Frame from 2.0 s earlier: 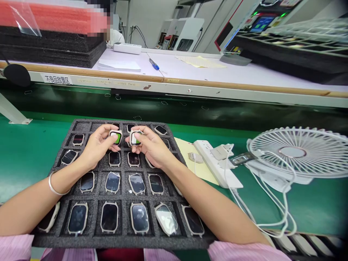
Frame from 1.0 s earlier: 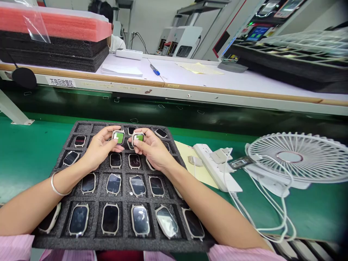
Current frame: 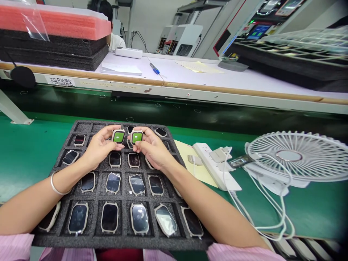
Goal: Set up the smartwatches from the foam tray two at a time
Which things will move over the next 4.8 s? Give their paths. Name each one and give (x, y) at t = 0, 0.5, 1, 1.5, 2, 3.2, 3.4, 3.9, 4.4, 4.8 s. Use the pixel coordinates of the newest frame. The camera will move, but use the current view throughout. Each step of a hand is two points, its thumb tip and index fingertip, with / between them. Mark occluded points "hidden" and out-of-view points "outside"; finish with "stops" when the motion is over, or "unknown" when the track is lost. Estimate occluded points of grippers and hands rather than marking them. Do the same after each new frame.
silver smartwatch body: (118, 136) (118, 137) (118, 137) (114, 136) (78, 118) (82, 129) stops
silver smartwatch body: (136, 137) (136, 137) (138, 139) (135, 139) (126, 139) (97, 128) stops
silver smartwatch body: (131, 129) (131, 129) (131, 129) (131, 129) (131, 129) (131, 129) (131, 129) (114, 131) (111, 130) (106, 136)
silver smartwatch body: hidden hidden hidden hidden hidden (131, 131) (131, 131) (129, 130) (130, 130) (120, 142)
left hand: (120, 145)/(120, 128) (119, 145)/(119, 129) (115, 135)/(118, 128) (112, 133)/(115, 127) (91, 124)/(85, 112) (81, 132)/(81, 116) (86, 128)/(88, 116) (120, 130)/(113, 128) (120, 124)/(116, 126) (114, 139)/(112, 132)
right hand: (134, 144)/(134, 131) (137, 147)/(135, 131) (133, 136)/(135, 134) (139, 139)/(133, 131) (124, 150)/(122, 129) (126, 127)/(126, 115) (134, 129)/(134, 127) (124, 131)/(128, 129) (127, 129)/(128, 128) (120, 144)/(118, 136)

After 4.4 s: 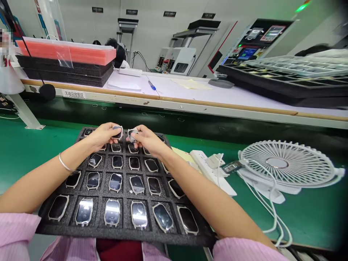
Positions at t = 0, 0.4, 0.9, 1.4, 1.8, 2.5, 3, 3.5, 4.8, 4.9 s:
silver smartwatch body: (132, 136) (124, 145) (126, 145) stops
left hand: (124, 130)/(120, 131) (118, 143)/(116, 137) (119, 146)/(118, 138) stops
right hand: (129, 134)/(130, 134) (124, 147)/(121, 140) (127, 147)/(122, 140) (128, 147)/(123, 139) stops

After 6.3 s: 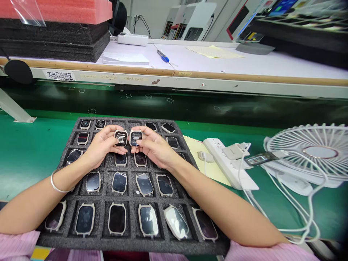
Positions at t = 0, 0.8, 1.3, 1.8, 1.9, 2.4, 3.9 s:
silver smartwatch body: (121, 138) (121, 138) (122, 139) (123, 141) (123, 141) (122, 139) (113, 132)
silver smartwatch body: (136, 138) (135, 138) (136, 139) (136, 140) (136, 140) (135, 139) (161, 185)
left hand: (120, 141)/(121, 130) (124, 141)/(121, 132) (123, 140)/(123, 133) (122, 140)/(124, 134) (123, 141)/(124, 134) (123, 141)/(123, 133) (126, 145)/(120, 116)
right hand: (134, 143)/(132, 130) (133, 145)/(131, 131) (133, 140)/(131, 132) (132, 141)/(131, 134) (132, 141)/(131, 134) (133, 143)/(131, 133) (155, 206)/(145, 171)

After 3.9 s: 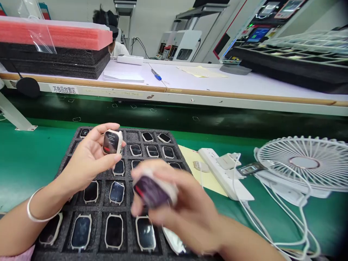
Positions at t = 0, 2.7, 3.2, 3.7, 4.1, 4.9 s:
silver smartwatch body: (112, 142) hidden hidden (114, 136) (120, 144) (123, 147)
silver smartwatch body: (154, 191) hidden hidden hidden (135, 147) (136, 148)

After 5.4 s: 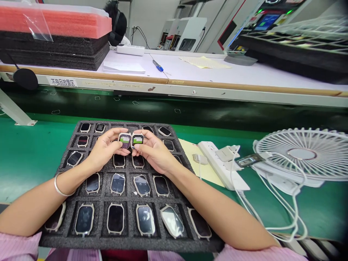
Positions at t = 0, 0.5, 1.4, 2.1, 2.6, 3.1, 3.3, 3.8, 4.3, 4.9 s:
silver smartwatch body: (125, 141) (122, 121) outside (123, 102) (118, 134) (120, 136) (120, 137) (121, 137) (120, 137) (117, 135)
silver smartwatch body: (138, 141) (138, 123) hidden (152, 102) (134, 135) (135, 137) stops
left hand: (124, 144)/(126, 132) (121, 131)/(127, 108) unknown
right hand: (133, 147)/(134, 134) (141, 121)/(136, 112) unknown

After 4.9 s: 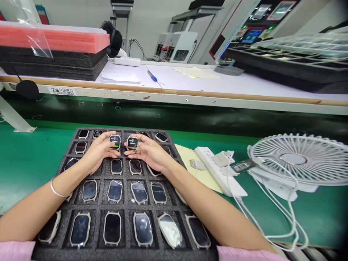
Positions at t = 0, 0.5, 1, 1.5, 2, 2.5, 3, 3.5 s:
left hand: (116, 143)/(116, 133) (118, 148)/(119, 134) (117, 148)/(117, 135) (118, 148)/(118, 135) (121, 152)/(119, 135) (121, 151)/(119, 135) (122, 151)/(119, 137) (117, 143)/(120, 136)

